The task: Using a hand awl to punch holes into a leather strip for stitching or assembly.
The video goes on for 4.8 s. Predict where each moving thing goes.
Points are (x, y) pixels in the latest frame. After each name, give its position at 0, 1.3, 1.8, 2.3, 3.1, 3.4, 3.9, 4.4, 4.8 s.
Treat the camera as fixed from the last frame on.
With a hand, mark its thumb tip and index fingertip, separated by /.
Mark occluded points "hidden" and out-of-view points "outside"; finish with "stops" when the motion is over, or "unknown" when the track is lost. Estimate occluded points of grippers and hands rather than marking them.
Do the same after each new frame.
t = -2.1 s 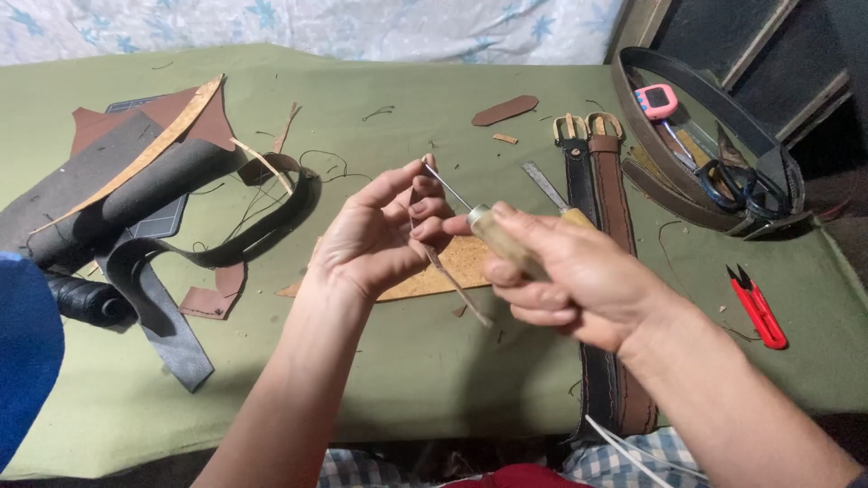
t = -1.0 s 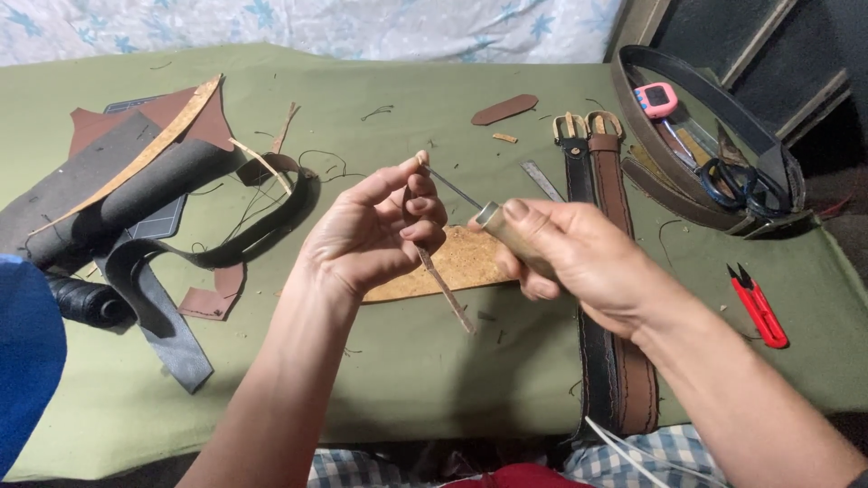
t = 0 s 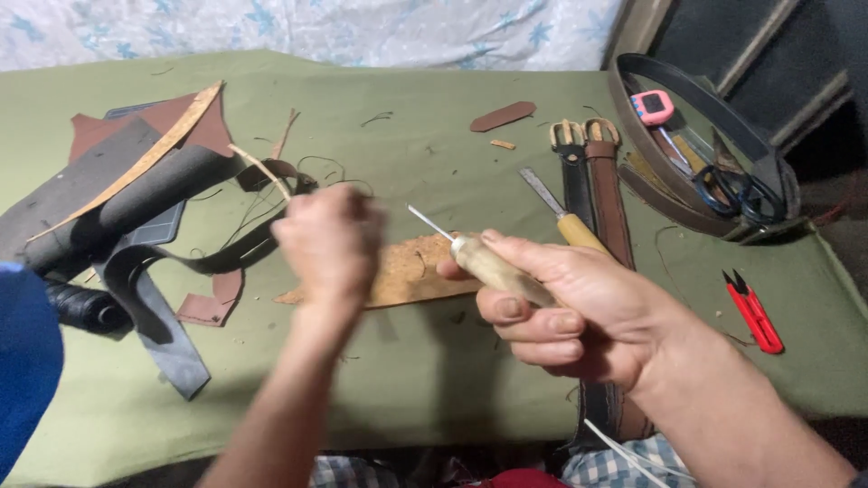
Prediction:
wooden-handled awl: (480, 259) (495, 198) (483, 254) (482, 254) (487, 224) (473, 250) (489, 237) (482, 269) (523, 235)
thin tan leather strip: hidden (413, 258) (396, 248) (393, 248) hidden hidden hidden hidden (411, 194)
left hand: (364, 208)/(363, 207) (452, 221)/(450, 209) (418, 203)/(420, 188) (422, 201)/(422, 189) (426, 198)/(432, 189) (423, 210)/(433, 193) (421, 203)/(436, 193) (395, 211)/(405, 209) (354, 197)/(350, 194)
right hand: (485, 238)/(443, 275) (461, 187)/(470, 207) (460, 225)/(440, 247) (458, 223)/(437, 246) (483, 207)/(442, 222) (462, 251)/(458, 255) (486, 209)/(494, 232) (467, 245)/(432, 275) (483, 239)/(493, 230)

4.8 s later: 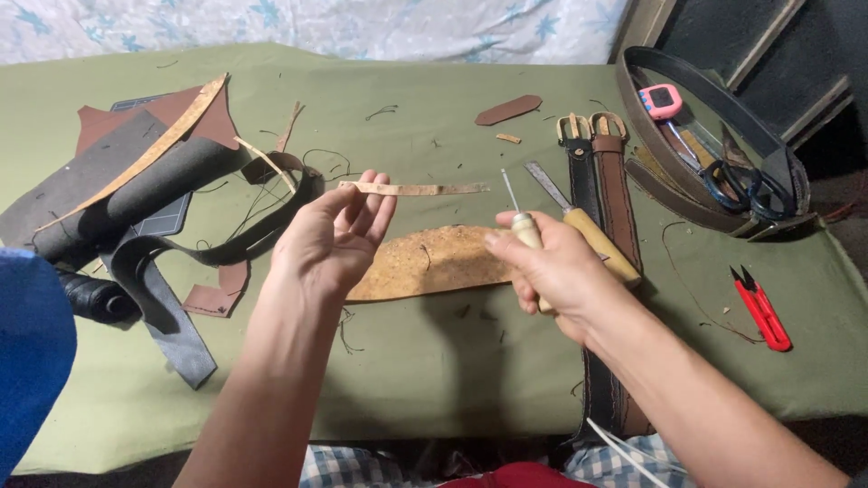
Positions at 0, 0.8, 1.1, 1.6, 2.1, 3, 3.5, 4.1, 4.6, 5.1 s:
wooden-handled awl: (526, 232) (519, 209) (521, 216) (501, 218) (510, 243) (493, 267) (488, 263) (477, 258) (458, 242) (463, 239)
thin tan leather strip: (414, 190) (415, 204) (421, 209) (429, 209) (451, 232) (402, 261) (401, 262) (400, 261) (396, 264) (391, 268)
left hand: (356, 193)/(352, 189) (351, 216)/(348, 213) (352, 219)/(342, 220) (426, 208)/(441, 181) (441, 245)/(455, 231) (430, 266)/(443, 260) (431, 266)/(443, 262) (431, 269)/(443, 263) (413, 273)/(420, 250) (443, 294)/(452, 279)
right hand: (486, 236)/(497, 226) (477, 206)/(490, 203) (481, 211)/(490, 210) (459, 209)/(476, 212) (472, 231)/(482, 236) (489, 271)/(487, 257) (484, 274)/(482, 261) (477, 267)/(480, 265) (460, 239)/(470, 244) (468, 244)/(461, 234)

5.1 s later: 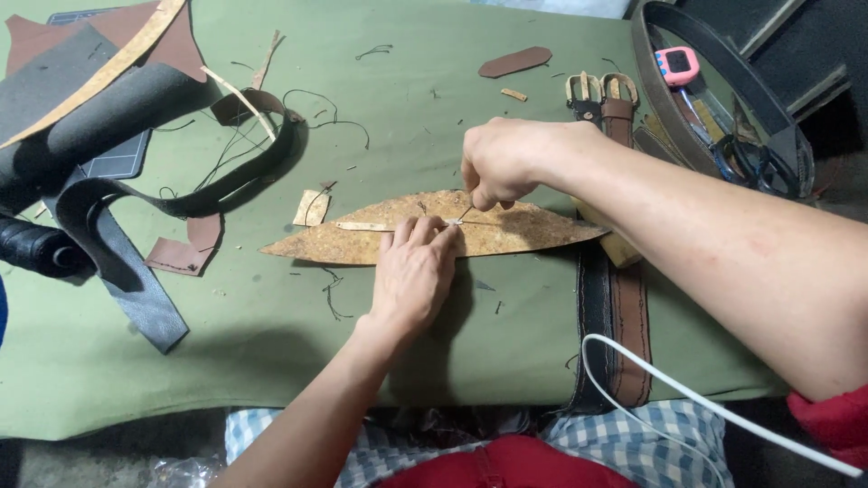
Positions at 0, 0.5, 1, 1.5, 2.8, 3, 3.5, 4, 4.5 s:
wooden-handled awl: (476, 198) (480, 199) (478, 200) (479, 202) (469, 200) (473, 201) (475, 199) (471, 201) (452, 188)
left hand: (449, 256)/(458, 241) (451, 259)/(456, 236) (451, 261)/(456, 236) (451, 259)/(458, 237) (450, 259)/(456, 236) (450, 262)/(457, 234) (450, 262)/(458, 232) (449, 263)/(456, 240) (480, 195)/(454, 183)
right hand: (482, 203)/(474, 193) (491, 204)/(487, 212) (488, 201)/(488, 210) (489, 202)/(487, 207) (477, 198)/(486, 191) (477, 191)/(486, 200) (480, 187)/(490, 201) (475, 191)/(482, 192) (391, 122)/(422, 124)

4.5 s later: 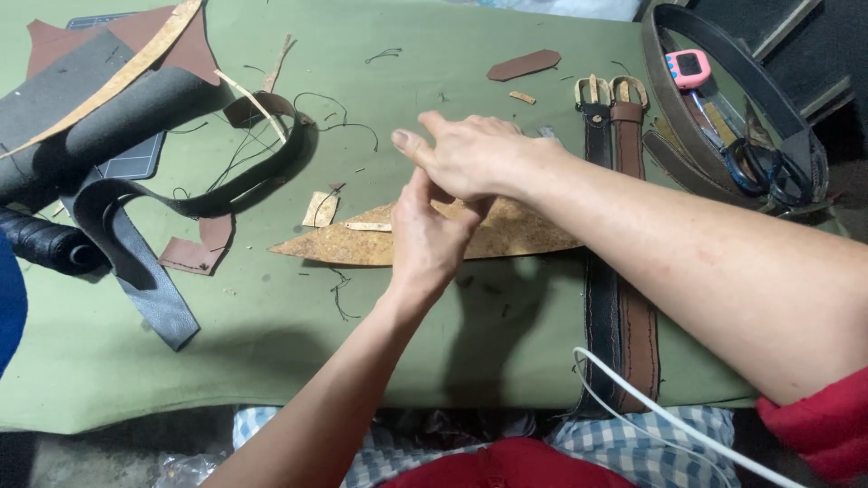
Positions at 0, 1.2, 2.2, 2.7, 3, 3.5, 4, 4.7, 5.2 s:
wooden-handled awl: (458, 190) (487, 167) (489, 170) (487, 172) (485, 172) (483, 172) (480, 173) (481, 173) (451, 166)
thin tan leather strip: (391, 226) (391, 226) (391, 226) (391, 226) (391, 226) (391, 226) (391, 226) (391, 226) (432, 231)
flat-bladed knife with yellow wooden handle: hidden (627, 164) (579, 189) outside (580, 191) outside outside (752, 4) (788, 83)
large leaf-shaped tan leather piece: (442, 230) (442, 230) (442, 230) (442, 230) (442, 230) (442, 230) (442, 230) (442, 230) (471, 232)
left hand: (487, 197)/(461, 185) (493, 185)/(478, 186) (496, 183)/(478, 196) (495, 183)/(476, 197) (493, 185)/(479, 200) (495, 183)/(474, 199) (490, 185)/(469, 204) (490, 185)/(462, 204) (466, 169)/(465, 187)
right hand: (399, 125)/(430, 127) (621, 187)/(637, 181) (553, 225)/(560, 196) (667, 44)/(680, 74) (546, 233)/(551, 216) (662, 62)/(665, 77) (799, 39)/(789, 21) (643, 93)/(658, 121) (686, 135)/(677, 138)

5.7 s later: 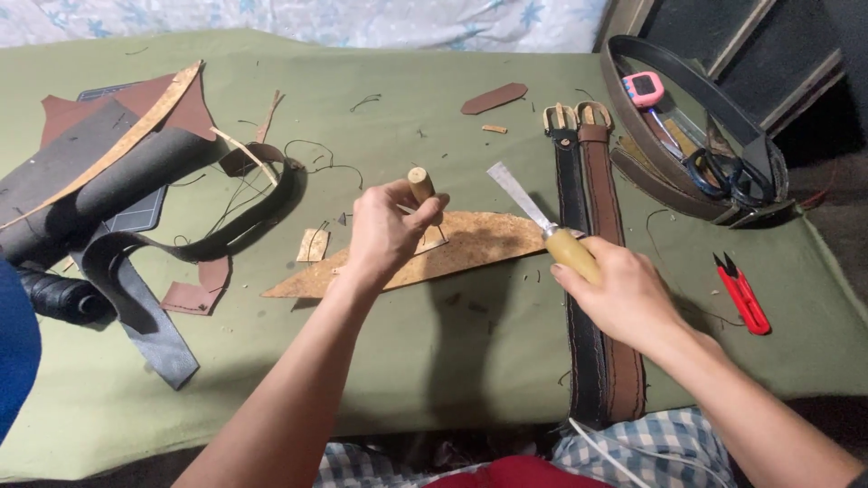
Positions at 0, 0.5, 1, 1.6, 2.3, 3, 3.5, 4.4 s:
wooden-handled awl: (427, 198) (454, 212) (462, 215) (500, 131) (479, 219) (485, 226) (490, 204) (489, 215)
thin tan leather strip: (411, 249) (374, 261) (365, 244) (404, 10) (469, 128) (453, 196) (419, 191) (400, 211)
flat-bladed knife with yellow wooden handle: (562, 244) (551, 229) (549, 219) stops
left hand: (442, 205)/(439, 207) (468, 228)/(462, 221) (455, 250)/(442, 207) (393, 94)/(376, 75) (420, 162)/(429, 157) (415, 175)/(425, 175) (414, 146)/(426, 124) (416, 178)/(418, 169)
right hand: (563, 269)/(578, 257) (517, 182)/(518, 183) (486, 192)/(481, 199) (581, 146)/(570, 154) (488, 242)/(463, 243) (511, 228)/(488, 232) (533, 205)/(513, 217) (499, 228)/(523, 278)

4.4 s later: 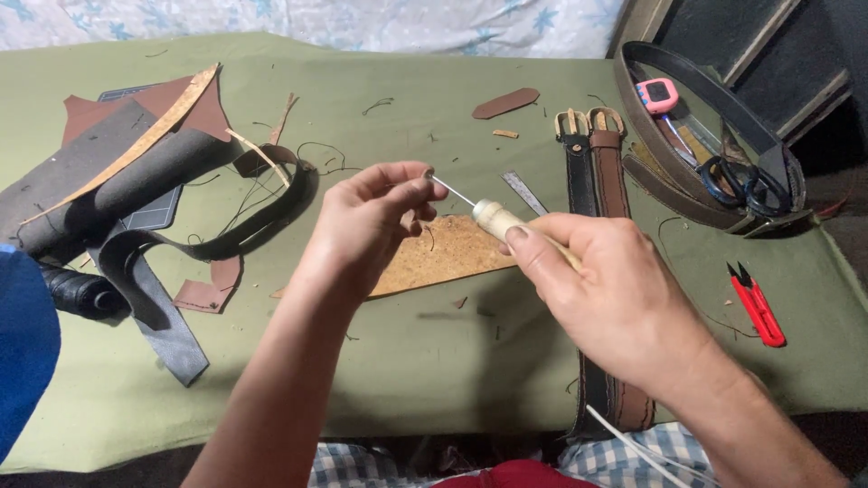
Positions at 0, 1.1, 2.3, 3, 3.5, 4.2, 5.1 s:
wooden-handled awl: (499, 222) (523, 238) (492, 245) (490, 244) (487, 242) (461, 225) (447, 202)
thin tan leather strip: (411, 217) (397, 279) (418, 272) (416, 271) (416, 270) (415, 271) hidden
left hand: (428, 184)/(430, 175) (440, 217)/(436, 215) (443, 264)/(445, 256) (442, 264)/(444, 258) (443, 264)/(444, 257) (441, 264)/(443, 259) (458, 228)/(445, 216)
right hand: (509, 235)/(532, 286) (537, 248)/(533, 244) (493, 245)/(486, 238) (490, 246)/(482, 241) (486, 248)/(482, 246) (458, 225)/(468, 229) (434, 213)/(459, 192)

